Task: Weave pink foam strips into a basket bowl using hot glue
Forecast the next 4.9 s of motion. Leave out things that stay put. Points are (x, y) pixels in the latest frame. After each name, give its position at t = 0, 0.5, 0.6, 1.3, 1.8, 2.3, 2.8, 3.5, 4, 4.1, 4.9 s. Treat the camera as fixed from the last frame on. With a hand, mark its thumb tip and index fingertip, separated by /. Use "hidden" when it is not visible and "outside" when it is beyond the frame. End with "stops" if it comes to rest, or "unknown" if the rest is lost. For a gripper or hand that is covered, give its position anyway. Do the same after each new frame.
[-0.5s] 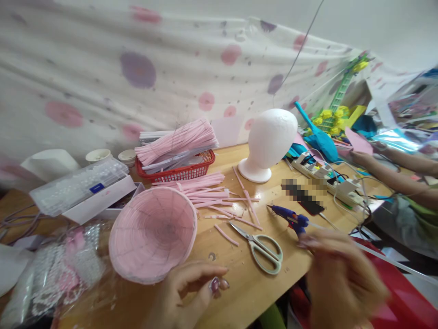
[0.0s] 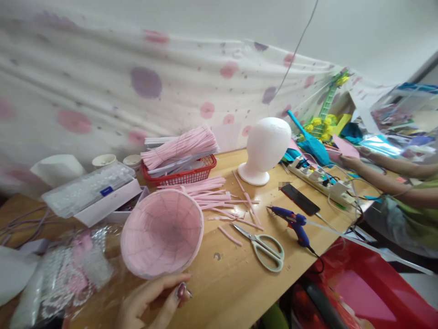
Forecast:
pink woven basket bowl: (162, 233) (162, 233) (162, 233) (174, 230) (195, 234) (205, 235) (207, 236) (203, 225) (200, 224) stops
blue hot glue gun: (293, 220) (293, 220) (293, 220) (293, 220) (293, 220) (293, 220) (293, 220) (293, 220) (293, 220) (292, 217) (253, 229)

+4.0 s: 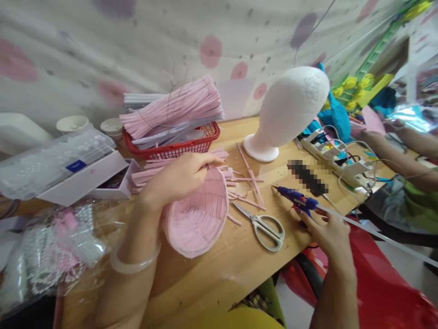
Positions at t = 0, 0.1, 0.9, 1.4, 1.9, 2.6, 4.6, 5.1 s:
blue hot glue gun: (301, 201) (301, 200) (258, 215) (257, 218) (257, 216) (257, 213) (255, 218) (257, 217)
left hand: (205, 169)/(227, 164) (206, 169)/(228, 165) (198, 171)/(224, 164) (203, 173)/(222, 174) (206, 175)/(224, 176) unknown
right hand: (297, 209)/(308, 215) (292, 204)/(300, 210) (255, 217)/(264, 238) (253, 221)/(261, 239) (253, 218)/(255, 231) (254, 214)/(253, 228) (251, 219)/(254, 232) (254, 218)/(258, 232)

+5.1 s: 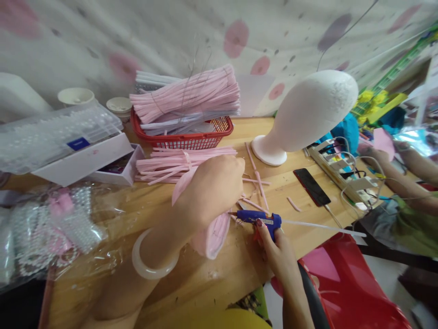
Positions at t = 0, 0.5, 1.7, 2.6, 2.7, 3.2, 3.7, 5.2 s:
pink woven basket bowl: (204, 213) (200, 205) (194, 202) (194, 202) (194, 202) (193, 205) (193, 203) (194, 198)
blue hot glue gun: (263, 220) hidden (254, 212) (254, 218) (254, 219) (268, 209) (257, 219) (239, 243)
left hand: (232, 171)/(238, 173) (194, 164)/(220, 155) (186, 161)/(209, 161) (186, 161)/(208, 162) (187, 162)/(208, 163) (185, 162)/(209, 163) (184, 164)/(208, 160) (198, 160)/(214, 160)

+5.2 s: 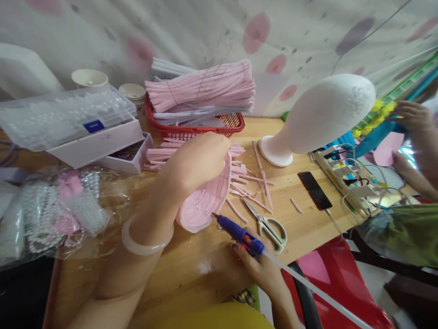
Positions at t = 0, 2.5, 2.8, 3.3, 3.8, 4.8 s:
blue hot glue gun: (243, 238) (240, 244) (241, 244) (241, 245) (247, 232) (304, 217)
left hand: (212, 153)/(225, 154) (227, 168)/(235, 172) (229, 168)/(234, 175) (231, 169)/(233, 178) (233, 172)/(237, 181) (207, 157)/(232, 155)
right hand: (233, 242)/(240, 250) (231, 251)/(236, 259) (232, 247)/(239, 255) (230, 250)/(235, 258) (235, 238)/(241, 246) (291, 216)/(288, 221)

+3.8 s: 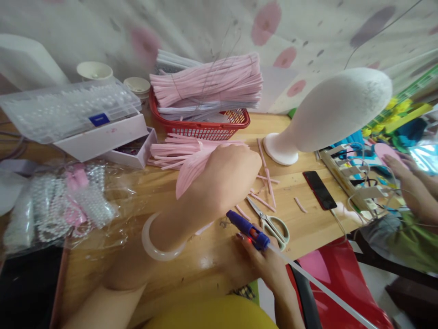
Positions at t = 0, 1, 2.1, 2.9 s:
pink woven basket bowl: (201, 188) (204, 194) (206, 207) (215, 233)
blue hot glue gun: (250, 230) (310, 217) (323, 212) (323, 212)
left hand: (238, 170)/(241, 179) (212, 153)/(237, 153) (201, 169)/(195, 163) (203, 191)/(199, 175)
right hand: (238, 235)/(243, 244) (295, 215)/(291, 220) (333, 270)/(313, 255) unknown

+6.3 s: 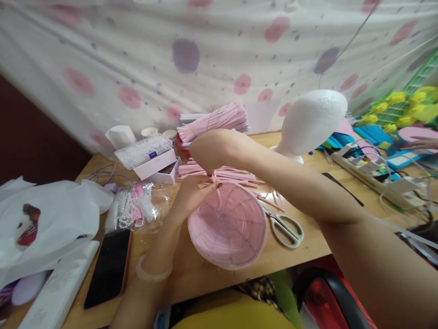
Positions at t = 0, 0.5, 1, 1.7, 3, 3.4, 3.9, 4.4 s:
pink woven basket bowl: (227, 225) (227, 225) (229, 227) (228, 225) (233, 220) (237, 218) stops
long pink foam strip: (215, 179) (197, 172) (202, 166) (196, 168) (228, 162) (234, 165) (237, 164) (232, 159)
left hand: (221, 183)/(220, 186) (209, 177)/(206, 177) (220, 183)/(213, 180) (215, 187)/(211, 184) (222, 182)/(223, 181) stops
right hand: (186, 151)/(200, 153) (262, 178)/(258, 182) (256, 203)/(242, 189) (256, 205)/(241, 187) (222, 208)/(229, 210) (220, 210)/(226, 208) (220, 213)/(223, 208) (222, 214)/(226, 210)

